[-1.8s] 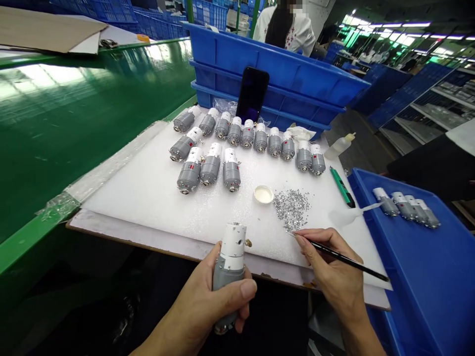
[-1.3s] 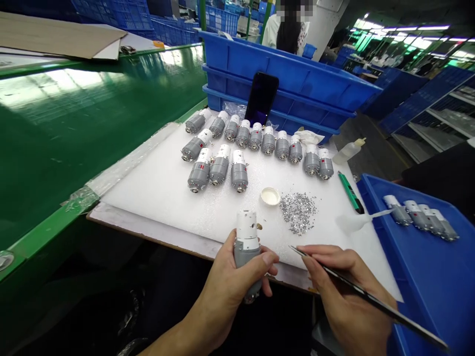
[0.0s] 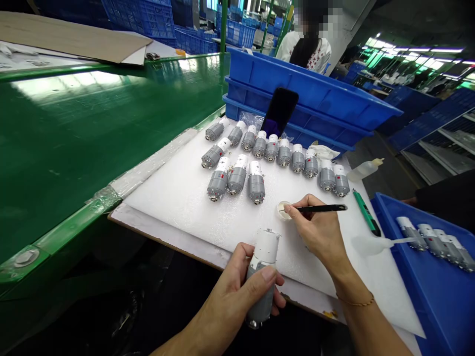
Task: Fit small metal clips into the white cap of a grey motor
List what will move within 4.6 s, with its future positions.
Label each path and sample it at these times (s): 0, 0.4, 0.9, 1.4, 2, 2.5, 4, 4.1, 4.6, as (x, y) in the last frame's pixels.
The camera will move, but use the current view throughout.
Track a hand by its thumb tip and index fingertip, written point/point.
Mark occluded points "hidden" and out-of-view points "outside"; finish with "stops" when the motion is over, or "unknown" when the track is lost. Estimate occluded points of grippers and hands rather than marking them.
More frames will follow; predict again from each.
grey motor with white cap: (262, 278) (265, 282) (269, 287) (272, 285) (272, 285) (267, 278) (268, 272) (267, 271) (262, 281)
black metal tweezers: (315, 209) (351, 244) (368, 326) (356, 323) (351, 320) (344, 319) (329, 319) (337, 320) (363, 289)
small metal clip: (294, 239) (293, 222) (298, 267) (295, 265) (293, 263) (289, 261) hidden hidden hidden
left hand: (275, 263)/(271, 268) (268, 257)/(272, 270) (296, 282)/(275, 273) (287, 277)/(276, 274) (288, 277)/(277, 275) (276, 280)/(262, 272) (281, 264)/(264, 262) (282, 262)/(266, 262) (274, 252)/(269, 270)
right hand: (284, 205)/(292, 214) (310, 227)/(315, 233) (329, 285)/(336, 304) (321, 284)/(328, 300) (315, 283)/(321, 299) (310, 283)/(318, 301) (310, 287)/(317, 299) (315, 286)/(323, 296) (320, 260)/(321, 259)

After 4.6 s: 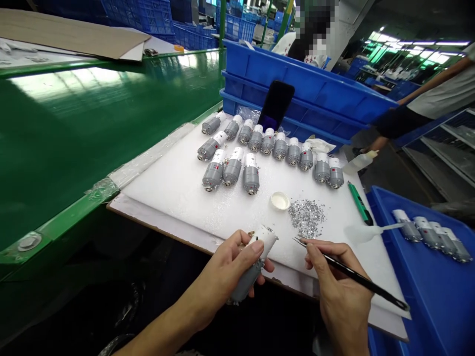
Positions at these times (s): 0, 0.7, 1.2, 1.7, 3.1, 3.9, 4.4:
black metal tweezers: (349, 272) (341, 251) (354, 270) (335, 304) (311, 310) (310, 313) (319, 311)
small metal clip: hidden hidden (293, 236) (281, 260) (277, 261) stops
left hand: (263, 237)/(260, 255) (281, 255)/(268, 253) (282, 249)/(270, 244) (282, 247)/(273, 241) (277, 249)/(276, 245) (274, 256)/(273, 251) (273, 256)/(271, 251)
right hand: (310, 247)/(311, 247) (305, 229)/(307, 232) (309, 245)/(314, 251) (297, 274)/(303, 285) (289, 288)/(283, 290) (286, 289)/(290, 291) (289, 289)/(298, 289)

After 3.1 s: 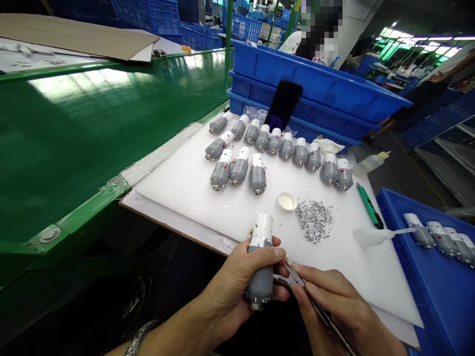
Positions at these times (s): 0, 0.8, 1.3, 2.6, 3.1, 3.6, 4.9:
grey motor with white cap: (260, 261) (261, 269) (261, 270) (254, 256) (255, 257) (261, 263) (246, 242)
black metal tweezers: (321, 311) (320, 313) (329, 312) (315, 200) (328, 213) (371, 284) (403, 301)
small metal clip: (286, 260) (284, 258) (285, 260) hidden (286, 203) (296, 238) (324, 252)
left hand: (285, 248)/(284, 245) (282, 255)/(281, 251) (281, 255)/(279, 250) (268, 238)/(264, 244) (268, 237)/(263, 245) (273, 239)/(264, 248) (257, 252)/(251, 228)
right hand: (298, 287)/(292, 289) (294, 288)/(298, 291) (298, 288)/(307, 289) (287, 197)/(295, 206) (298, 201)/(304, 207) (323, 250)/(331, 262) (354, 265)/(364, 279)

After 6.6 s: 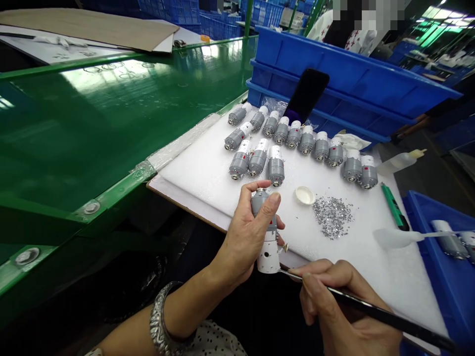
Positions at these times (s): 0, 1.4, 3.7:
grey motor with white cap: (266, 230) (264, 228) (264, 220)
left hand: (279, 192)/(271, 185) (278, 191)/(270, 187) (256, 214)/(260, 216)
right hand: (307, 279)/(313, 296) (297, 274)/(305, 293) unknown

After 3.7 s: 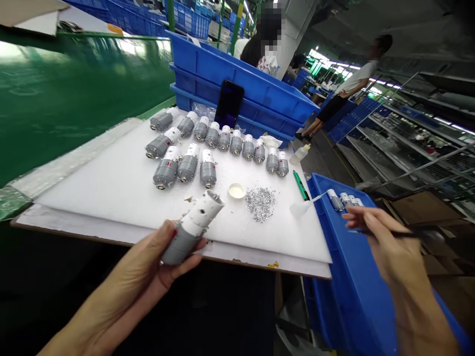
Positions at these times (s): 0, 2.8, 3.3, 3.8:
grey motor with white cap: (191, 228) (199, 296) (196, 287) (189, 280)
black metal tweezers: hidden hidden (250, 288) (277, 297)
green utility knife: (301, 185) hidden (232, 284) (230, 288)
left hand: (182, 225)/(187, 226) (209, 266)/(218, 285) (205, 272)/(206, 295) (199, 275)/(201, 277)

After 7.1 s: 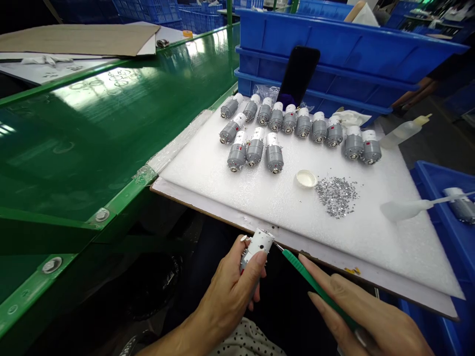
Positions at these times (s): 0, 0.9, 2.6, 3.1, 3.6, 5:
grey motor with white cap: (254, 259) (253, 277) (256, 285) (256, 283) (252, 271) (252, 272)
black metal tweezers: hidden (326, 353) hidden (388, 346) hidden outside
green utility knife: hidden (304, 278) hidden (318, 298) (314, 297) (311, 297)
left hand: (265, 249)/(264, 264) (260, 247)/(267, 279) (267, 261)/(267, 286) (266, 262)/(264, 285) (263, 262)/(261, 279) (264, 265)/(260, 279)

